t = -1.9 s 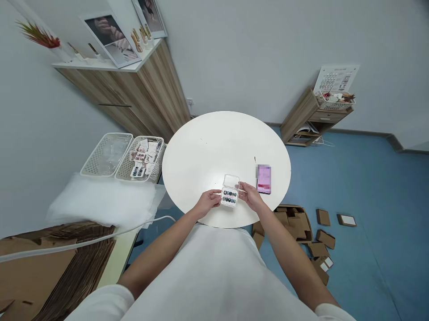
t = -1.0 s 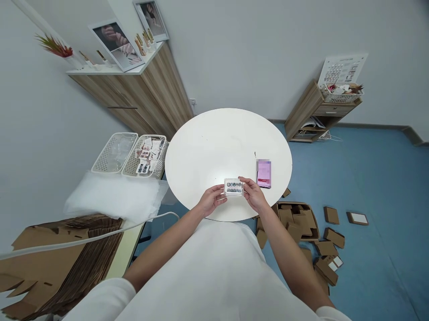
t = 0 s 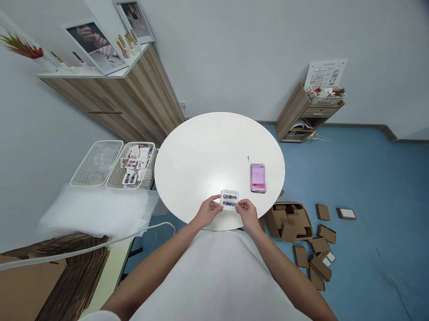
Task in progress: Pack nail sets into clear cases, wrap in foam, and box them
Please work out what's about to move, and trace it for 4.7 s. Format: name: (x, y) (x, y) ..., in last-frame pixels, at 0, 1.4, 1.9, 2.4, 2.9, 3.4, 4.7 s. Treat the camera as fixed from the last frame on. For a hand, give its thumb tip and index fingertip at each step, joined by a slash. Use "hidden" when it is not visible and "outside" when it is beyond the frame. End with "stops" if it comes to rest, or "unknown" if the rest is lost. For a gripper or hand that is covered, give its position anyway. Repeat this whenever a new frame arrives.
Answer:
clear plastic case of press-on nails: (229, 200) (175, 191) (166, 176) (168, 169) stops
left hand: (223, 207)/(222, 197) (167, 202)/(172, 183) (160, 184)/(164, 169) (164, 176)/(165, 163) (164, 176)/(164, 166) (150, 185)/(153, 179) (110, 234)/(105, 232)
right hand: (236, 204)/(240, 204) (180, 203)/(181, 193) (169, 183)/(169, 175) (172, 176)/(172, 168) (170, 177)/(173, 165) (176, 198)/(176, 190) (124, 247)/(126, 241)

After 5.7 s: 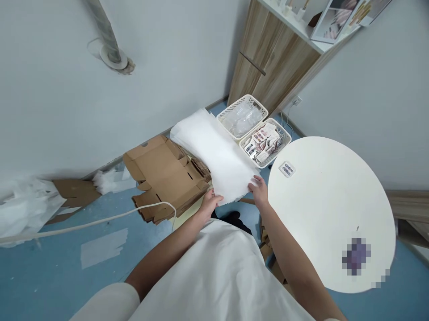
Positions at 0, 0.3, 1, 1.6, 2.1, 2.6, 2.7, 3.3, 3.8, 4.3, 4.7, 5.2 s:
clear plastic case of press-on nails: (287, 169) (287, 169) (287, 169) (287, 169) (287, 169) (287, 169) (287, 169) (287, 169) (305, 199) (312, 239) (306, 240) (302, 239)
white foam wrapping sheet: (214, 157) (217, 160) (282, 205) (292, 215) (290, 211) (295, 215) (296, 215) (288, 216) (288, 216) (288, 216) (288, 216) (292, 215)
left hand: (222, 196)/(221, 190) (230, 193)/(227, 187) (274, 209)/(268, 188) (298, 215)/(301, 195) (296, 232)/(300, 223) (298, 230)/(304, 217) (299, 220)/(301, 204) (282, 167)/(277, 163) (297, 197)/(295, 191) (310, 239)/(310, 235) (298, 243)/(302, 236) (292, 245)/(306, 239)
right hand: (250, 183)/(254, 176) (262, 190)/(259, 183) (323, 236)/(325, 226) (316, 260)/(316, 250) (317, 252)/(318, 241) (323, 249)/(328, 242) (330, 243)/(335, 238) (293, 183)/(294, 175) (308, 218)/(309, 205) (315, 260)/(314, 245) (310, 259)/(307, 246) (298, 251)/(304, 240)

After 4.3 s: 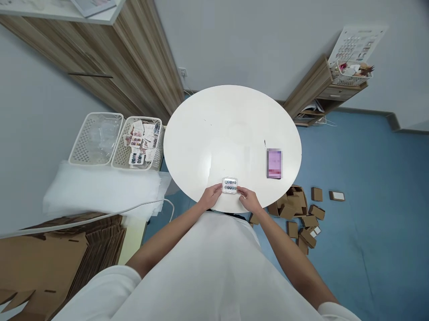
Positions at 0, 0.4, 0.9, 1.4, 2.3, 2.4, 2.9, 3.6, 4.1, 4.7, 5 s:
left hand: (221, 190)/(225, 185) (222, 199)/(225, 189) (224, 203)/(229, 188) (224, 200)/(229, 187) (228, 194)/(229, 191) (227, 191)/(228, 187) (224, 191)/(227, 188) (227, 192)/(227, 187) (217, 179)/(218, 174) (223, 187)/(230, 183) (225, 190)/(231, 182)
right hand: (242, 198)/(236, 187) (241, 201)/(235, 192) (233, 200)/(231, 190) (235, 196)/(232, 189) (238, 195)/(235, 190) (238, 192)/(235, 187) (237, 192)/(233, 190) (234, 193)/(234, 188) (236, 177)/(237, 175) (245, 192)/(250, 191) (246, 181)/(256, 180)

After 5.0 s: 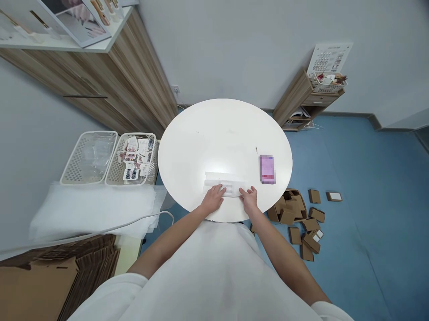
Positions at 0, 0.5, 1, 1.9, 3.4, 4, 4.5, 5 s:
left hand: (221, 199)/(226, 190) (224, 204)/(226, 189) (231, 204)/(233, 190) (233, 205)/(236, 192) (220, 183)/(215, 179) (232, 195)/(235, 187) (233, 201)/(234, 190) (228, 203)/(232, 188)
right hand: (241, 188)/(251, 186) (239, 187)/(243, 188) (245, 184)/(249, 186) (234, 185)/(232, 181) (232, 194)/(231, 181) (234, 192)/(232, 181) (233, 182)/(235, 179) (234, 199)/(230, 186)

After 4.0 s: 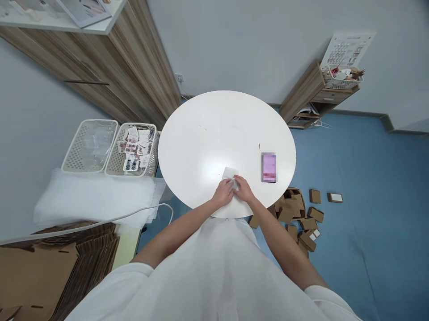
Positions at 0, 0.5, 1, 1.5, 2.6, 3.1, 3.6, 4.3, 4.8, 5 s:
white foam wrapping sheet: (230, 179) (230, 179) (230, 180) (228, 184) (226, 182) (227, 182) (227, 182) (211, 177) (182, 161) (177, 157)
left hand: (231, 192)/(235, 184) (232, 198)/(234, 187) (227, 200)/(232, 185) (221, 198)/(229, 186) (221, 180)/(219, 177) (221, 181)/(221, 175) (219, 185)/(220, 178) (203, 188)/(205, 175) (174, 169)/(178, 160) (169, 163)/(173, 155)
right hand: (234, 189)/(232, 178) (234, 179)/(236, 176) (233, 196)/(229, 183) (234, 198)/(227, 187) (231, 179)/(233, 176) (233, 182)/(234, 176) (237, 189)/(236, 179) (218, 185)/(219, 175) (187, 168)/(190, 160) (180, 163)/(185, 155)

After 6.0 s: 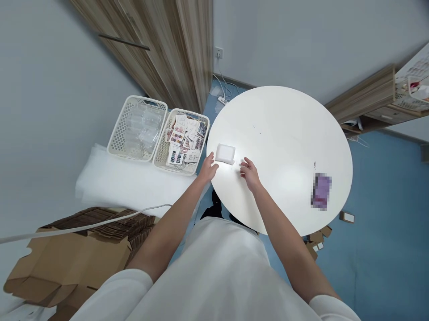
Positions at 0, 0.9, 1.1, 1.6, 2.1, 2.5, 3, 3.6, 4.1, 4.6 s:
flat brown cardboard box blank: (68, 266) (68, 266) (68, 266) (68, 266) (83, 267) (73, 277) (79, 267) (70, 271) (64, 276) (64, 275)
left hand: (217, 166)/(212, 153) (206, 234)/(201, 223) (176, 261)/(169, 254) (91, 316)/outside (80, 319)/(60, 319) (87, 316)/(69, 312) (114, 284)/(116, 278) (99, 291)/(110, 280) (101, 294)/(111, 283) (100, 300)/outside
right hand: (242, 169)/(245, 159) (230, 210)/(227, 203) (209, 231)/(205, 221) (136, 260)/(126, 253) (115, 245)/(109, 238) (106, 245)/(109, 240) (104, 241)/(109, 234) (121, 264)/(123, 258) (96, 269)/(92, 242) (84, 263)/(78, 245)

